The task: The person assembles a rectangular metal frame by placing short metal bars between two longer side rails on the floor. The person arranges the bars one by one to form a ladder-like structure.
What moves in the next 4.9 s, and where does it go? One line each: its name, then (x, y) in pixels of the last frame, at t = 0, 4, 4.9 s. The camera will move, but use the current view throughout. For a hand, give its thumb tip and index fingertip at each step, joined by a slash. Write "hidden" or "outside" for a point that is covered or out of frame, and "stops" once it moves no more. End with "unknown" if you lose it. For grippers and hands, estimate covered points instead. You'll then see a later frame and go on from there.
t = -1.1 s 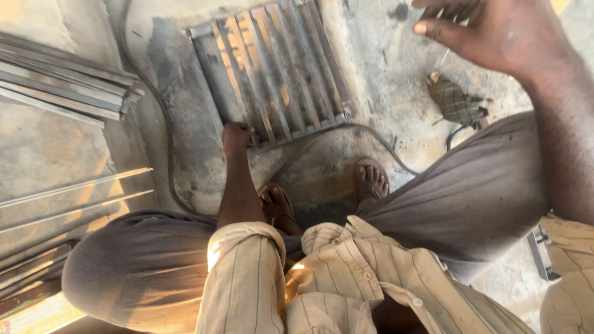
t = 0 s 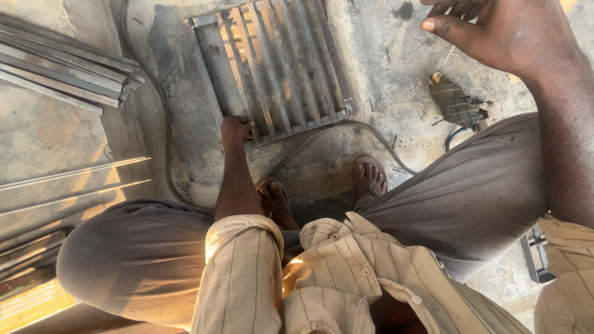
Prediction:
left hand: (255, 118)/(251, 120) (275, 130)/(270, 133) (275, 131)/(271, 134)

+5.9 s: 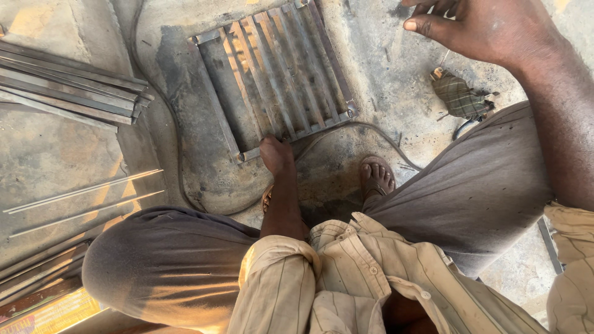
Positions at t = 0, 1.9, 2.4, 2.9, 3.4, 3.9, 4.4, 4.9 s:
left hand: (281, 140)/(278, 139) (263, 129)/(256, 130) (262, 129)/(259, 130) (264, 127)/(260, 128) (265, 125)/(261, 126) (212, 87)/(213, 96) (135, 80)/(98, 93) (119, 89)/(95, 96)
right hand: (407, 27)/(416, 7) (421, 25)/(438, 29) unknown

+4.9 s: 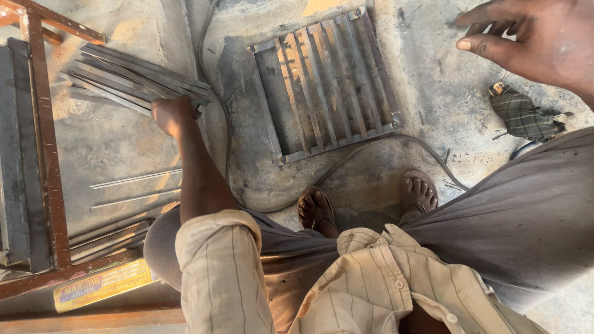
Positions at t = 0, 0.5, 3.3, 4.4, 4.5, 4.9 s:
short flat metal bar: (139, 82) (141, 66) (281, 97) stops
left hand: (186, 92)/(166, 97) (138, 19)/(147, 23) (295, 149)/(292, 151) stops

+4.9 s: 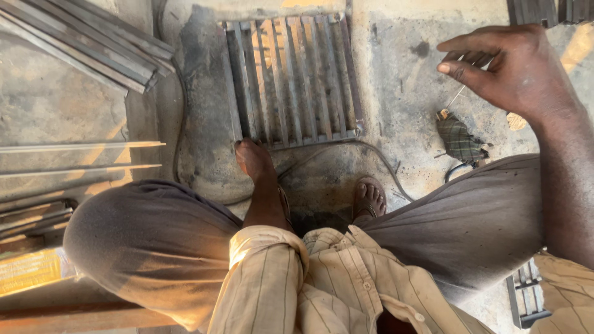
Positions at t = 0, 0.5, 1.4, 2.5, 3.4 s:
short flat metal bar: (246, 83) (245, 85) (245, 86) (244, 86) (269, 91)
left hand: (256, 139)/(250, 141) (257, 145)/(250, 148) (257, 149)/(252, 150) (253, 145)/(251, 148) outside
right hand: (446, 70)/(449, 55) (447, 71)/(451, 54) (443, 75)/(458, 56) (438, 69)/(444, 54) (435, 68)/(440, 44)

